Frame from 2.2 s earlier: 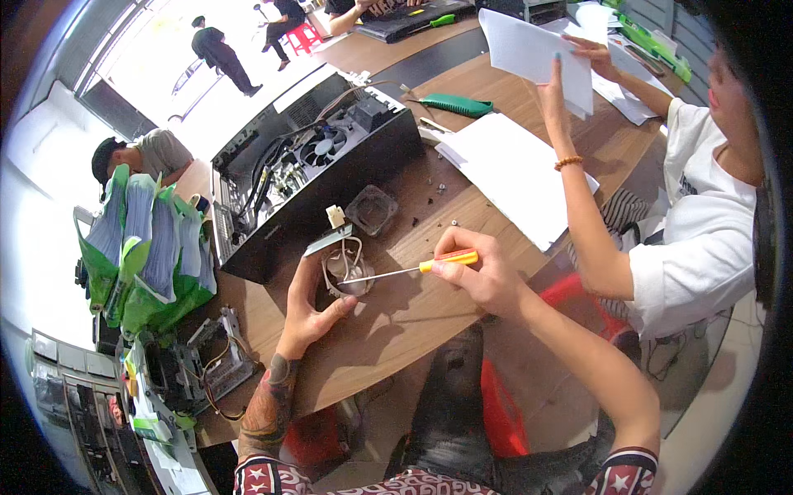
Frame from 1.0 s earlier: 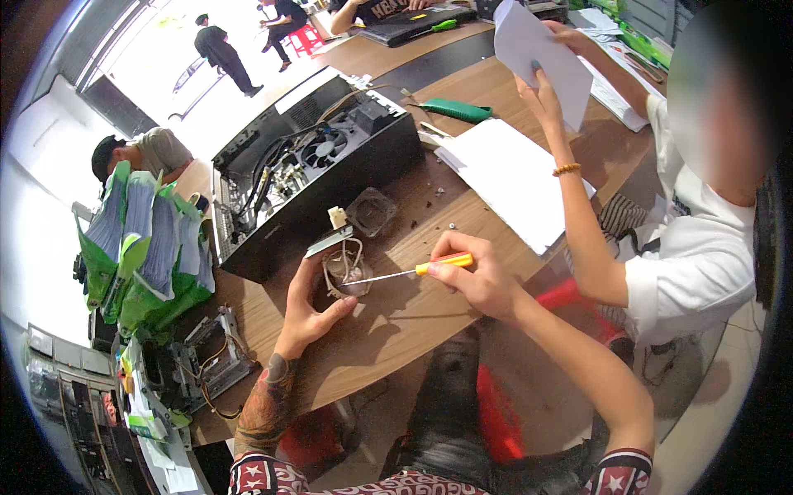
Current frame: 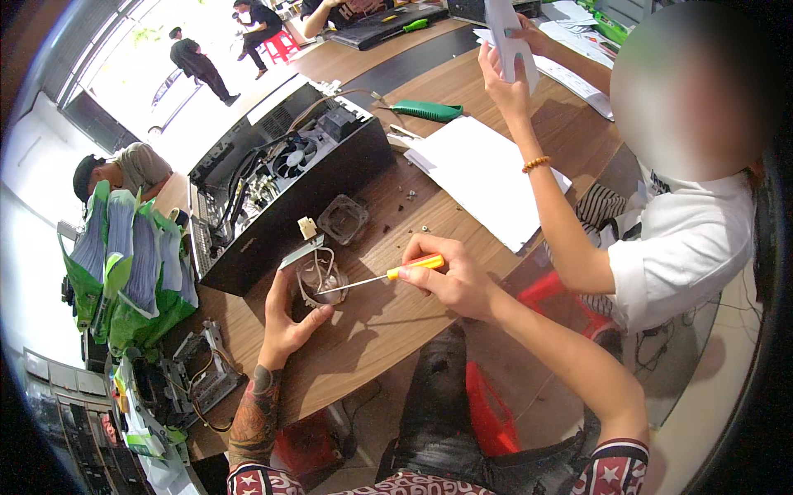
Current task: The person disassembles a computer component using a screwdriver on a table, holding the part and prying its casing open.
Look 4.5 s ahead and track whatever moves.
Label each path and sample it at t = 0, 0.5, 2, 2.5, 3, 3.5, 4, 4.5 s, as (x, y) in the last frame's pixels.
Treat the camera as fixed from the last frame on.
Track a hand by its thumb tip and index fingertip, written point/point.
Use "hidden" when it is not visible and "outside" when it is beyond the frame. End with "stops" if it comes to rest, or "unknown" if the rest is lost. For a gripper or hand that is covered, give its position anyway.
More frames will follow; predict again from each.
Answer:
left hand: (333, 309)/(304, 252) (333, 309)/(306, 253) (309, 307)/(291, 259) (304, 306)/(290, 260) (305, 306)/(291, 259) (307, 303)/(293, 257) (310, 303)/(293, 257) (325, 312)/(301, 260)

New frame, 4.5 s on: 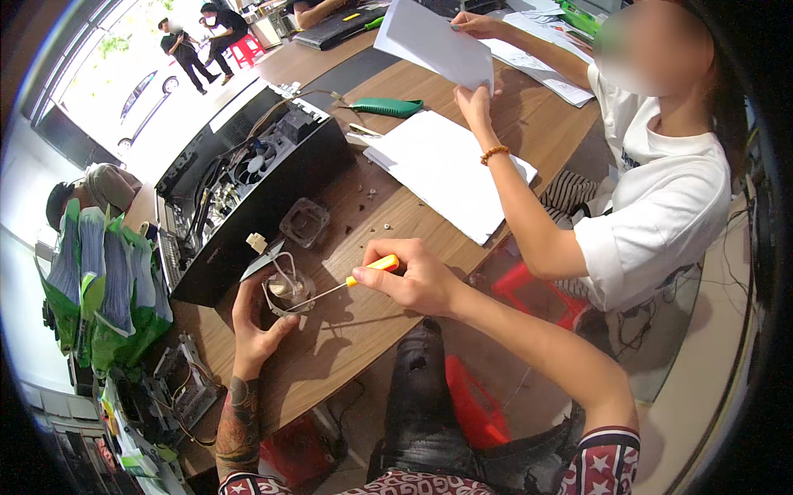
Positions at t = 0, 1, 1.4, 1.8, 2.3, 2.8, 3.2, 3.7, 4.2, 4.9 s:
yellow and red handled screwdriver: (349, 281) (352, 276) (408, 230) (392, 252) (372, 217) (367, 226) (376, 223) (401, 220) (376, 230) (343, 235)
left hand: (295, 317)/(269, 267) (299, 313)/(269, 261) (304, 311)/(273, 262) (301, 311)/(272, 262) (262, 286)/(266, 269) (255, 272)/(274, 276) (245, 276)/(265, 281) (282, 271)/(288, 277) (258, 281)/(263, 289) (198, 280)/(184, 258)
right hand: (355, 274)/(371, 281) (361, 271)/(371, 272) (418, 239)/(424, 231) (404, 261)/(409, 244) (384, 223)/(388, 222) (380, 225)/(384, 228) (394, 221)/(396, 228) (419, 217)/(418, 223) (390, 231)/(394, 229) (356, 240)/(359, 237)

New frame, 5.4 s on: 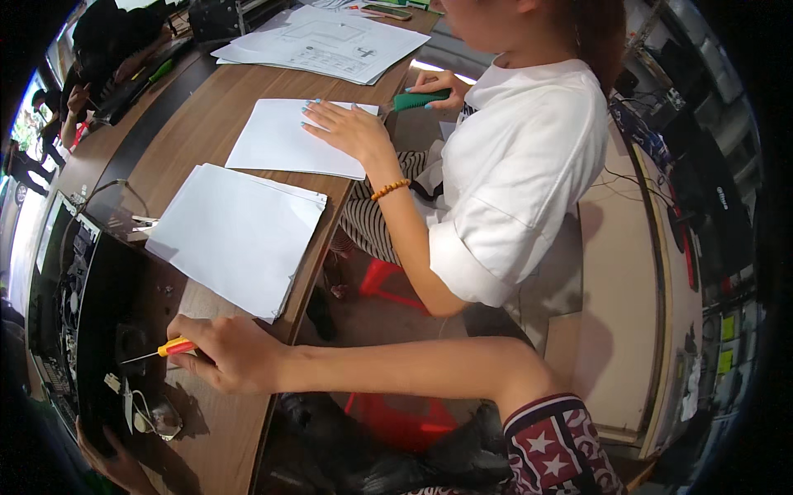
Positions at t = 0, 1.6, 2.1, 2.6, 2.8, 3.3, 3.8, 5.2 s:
right hand: (176, 361)/(179, 341) (188, 361)/(187, 346) (187, 366)/(186, 350) (188, 366)/(188, 349) (189, 364)/(187, 349) (189, 366)/(188, 350) stops

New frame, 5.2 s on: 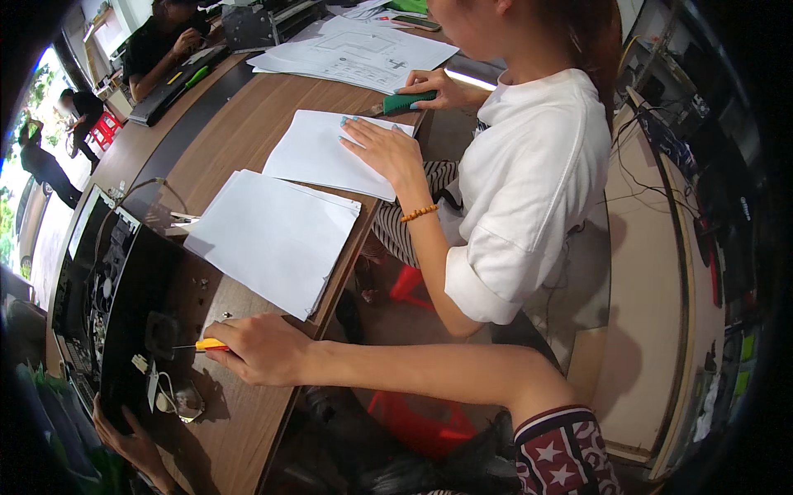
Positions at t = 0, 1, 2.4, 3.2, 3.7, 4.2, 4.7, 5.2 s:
yellow and red handled screwdriver: (200, 345) (200, 344) (211, 336) (207, 329) (200, 339) stops
right hand: (212, 357)/(218, 345) (214, 354)/(217, 341) (226, 345)/(220, 327) (230, 341)/(222, 328) (214, 348)/(213, 333) stops

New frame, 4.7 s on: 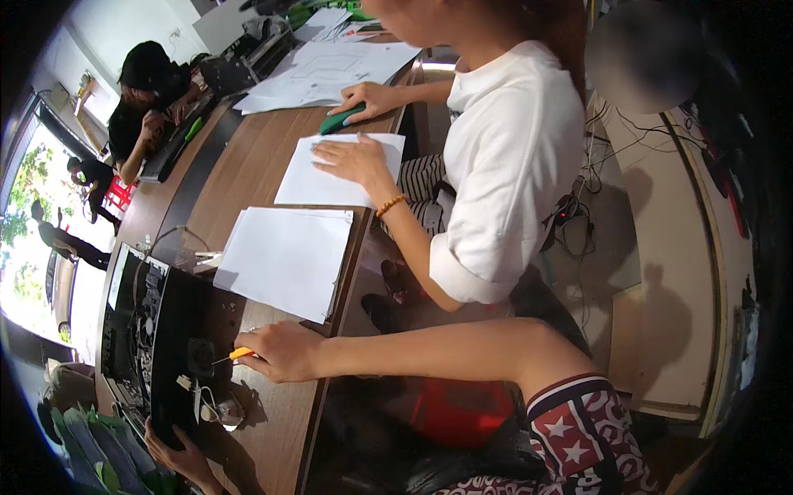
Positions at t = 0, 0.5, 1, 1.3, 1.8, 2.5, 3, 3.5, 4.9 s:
left hand: (167, 426)/(145, 417) (166, 428)/(143, 416) (167, 431)/(144, 420) (165, 428)/(144, 416) (166, 426)/(143, 416) (161, 426)/(142, 416) (161, 428)/(143, 418) (162, 427)/(142, 416) (188, 349)/(167, 332)
right hand: (243, 363)/(243, 352) (246, 363)/(243, 350) (247, 363)/(241, 347) (246, 363)/(241, 346) (245, 363)/(243, 348) (243, 361)/(246, 351) (243, 363)/(249, 354) (242, 361)/(243, 350) (210, 323)/(213, 316)

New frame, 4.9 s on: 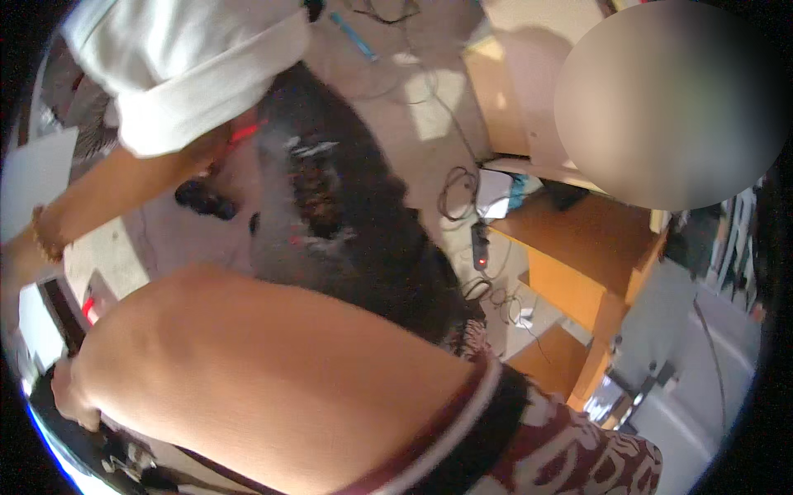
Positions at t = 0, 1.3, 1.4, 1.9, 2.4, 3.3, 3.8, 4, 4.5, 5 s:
yellow and red handled screwdriver: hidden (100, 437) (99, 440) (93, 437) (108, 445) (113, 435) stops
left hand: (105, 457)/(93, 463) outside outside (153, 485)/(136, 490) (150, 490)/(132, 485) (148, 484)/(135, 482) (149, 482)/(139, 486) stops
right hand: (85, 428)/(81, 414) (100, 428)/(95, 422) (99, 437)/(93, 427) (95, 434)/(86, 423) (109, 439)/(100, 433) (120, 433)/(109, 422) stops

